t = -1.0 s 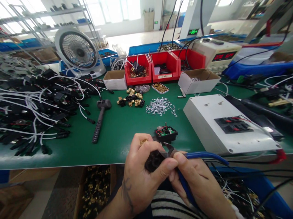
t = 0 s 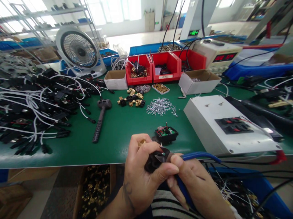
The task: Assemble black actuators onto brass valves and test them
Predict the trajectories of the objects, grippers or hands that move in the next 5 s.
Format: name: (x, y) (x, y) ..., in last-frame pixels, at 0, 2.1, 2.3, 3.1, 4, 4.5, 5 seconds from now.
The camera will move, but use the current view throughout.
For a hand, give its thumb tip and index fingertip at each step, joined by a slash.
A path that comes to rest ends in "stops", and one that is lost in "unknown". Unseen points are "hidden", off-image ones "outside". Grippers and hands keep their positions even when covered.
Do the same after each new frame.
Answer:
brass valve with black collar: (155, 159) (139, 156) (149, 150) (218, 158) (186, 157) (188, 149) (192, 159)
black actuator with circuit board: (167, 134) (167, 134) (167, 134) (167, 134) (176, 135) (176, 127) (178, 135)
blue-handled cutting pliers: (181, 163) (122, 131) stops
left hand: (176, 165)/(164, 152) (161, 163)/(148, 140) (166, 153)/(159, 137) (173, 138)/(168, 126) (178, 143)/(178, 118) (183, 154)/(171, 122) (190, 165)/(172, 130)
right hand: (169, 150)/(170, 189) (132, 149)/(128, 143) (153, 161)/(157, 140) (243, 166)/(212, 142) (187, 159)/(180, 142) (205, 144)/(183, 134) (206, 123)/(181, 124)

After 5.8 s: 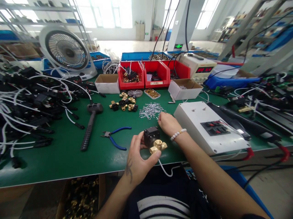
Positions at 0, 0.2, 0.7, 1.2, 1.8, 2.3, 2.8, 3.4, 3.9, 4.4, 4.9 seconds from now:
brass valve with black collar: (157, 146) (157, 146) (157, 150) (164, 161) (165, 163) (158, 151) stops
black actuator with circuit board: (152, 135) (152, 135) (151, 138) (153, 142) (154, 145) (152, 138) (151, 139) (153, 138) stops
silver retaining clip: hidden (160, 118) (164, 128) (162, 144) (157, 151) (154, 140) stops
left hand: (158, 150)/(148, 132) (157, 150)/(148, 132) (159, 155)/(147, 132) (164, 166)/(148, 134) (166, 168)/(150, 134) (160, 156)/(149, 132) stops
right hand: (155, 121)/(157, 118) (156, 119)/(157, 118) (166, 129)/(164, 129) (168, 139)/(165, 142) (170, 141)/(158, 148) (154, 114)/(148, 111) (146, 112)/(147, 114) (155, 101)/(154, 103) (153, 104)/(155, 103) (153, 107)/(155, 107) (151, 108)/(151, 110)

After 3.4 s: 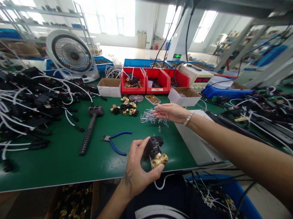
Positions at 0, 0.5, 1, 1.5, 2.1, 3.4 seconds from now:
right hand: (156, 107)/(156, 109) (155, 110)/(156, 109) (154, 113)/(156, 113) (152, 114)/(152, 116) (153, 119)/(154, 120) (172, 96)/(173, 95)

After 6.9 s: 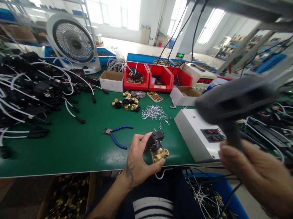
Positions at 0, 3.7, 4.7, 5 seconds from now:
brass valve with black collar: (161, 155) (162, 157) (166, 154) (167, 153)
black rubber mallet: (233, 122) (181, 147) (179, 152) (202, 138)
silver retaining clip: (157, 143) hidden hidden (164, 143)
left hand: (161, 159)/(153, 133) (164, 158)/(158, 133) (166, 158)/(158, 136) (165, 156)/(160, 145)
right hand: (213, 147)/(212, 156) (198, 160)/(210, 176) (193, 158)/(206, 175) (207, 148)/(220, 170)

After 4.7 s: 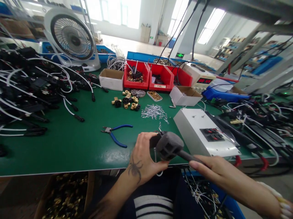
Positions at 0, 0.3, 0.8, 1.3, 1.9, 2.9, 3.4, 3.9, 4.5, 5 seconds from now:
black actuator with circuit board: (155, 141) (161, 138) (159, 140) (160, 138) (158, 145) (160, 141) (161, 139) (157, 140) (157, 140) (159, 138)
black rubber mallet: (179, 151) (203, 137) (192, 143) (194, 140) (168, 139) (199, 147) (193, 149) (187, 150) (183, 151) (211, 140)
left hand: (165, 156)/(159, 135) (165, 155)/(160, 144) (165, 155)/(160, 147) (165, 155)/(160, 146) (163, 157)/(158, 145) (165, 157)/(159, 149) stops
right hand: (193, 157)/(205, 174) (207, 147)/(219, 169) (201, 158)/(207, 173) (201, 153)/(212, 175) (167, 159)/(159, 143) (207, 162)/(210, 175) unknown

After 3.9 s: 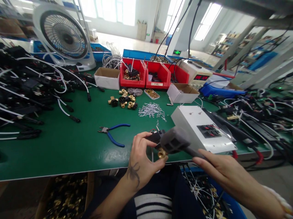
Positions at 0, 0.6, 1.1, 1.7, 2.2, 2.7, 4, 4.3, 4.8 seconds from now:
brass valve with black collar: (162, 153) (163, 155) (163, 150) (163, 150) (163, 150) (163, 150) (191, 175) (197, 168) (208, 181)
black actuator with circuit board: (155, 137) (155, 138) (157, 136) (157, 136) (157, 136) (157, 135) (183, 148) (189, 143) (197, 148)
black rubber mallet: (184, 147) (180, 148) (209, 136) (204, 140) (145, 128) (83, 123) stops
silver retaining clip: hidden hidden (160, 141) (160, 142) hidden hidden hidden (190, 155) (198, 167)
left hand: (162, 153)/(156, 146) (161, 154)/(156, 146) (161, 152)/(155, 146) (161, 153)/(154, 146) (163, 149)/(158, 139) (164, 150)/(158, 140) unknown
right hand: (195, 156)/(201, 169) (191, 157)/(198, 170) (197, 151)/(199, 165) (192, 155)/(195, 167) (141, 137)/(139, 114) (163, 128)/(161, 112) (196, 158)/(187, 157) (192, 111)/(190, 110) (189, 110)/(190, 112)

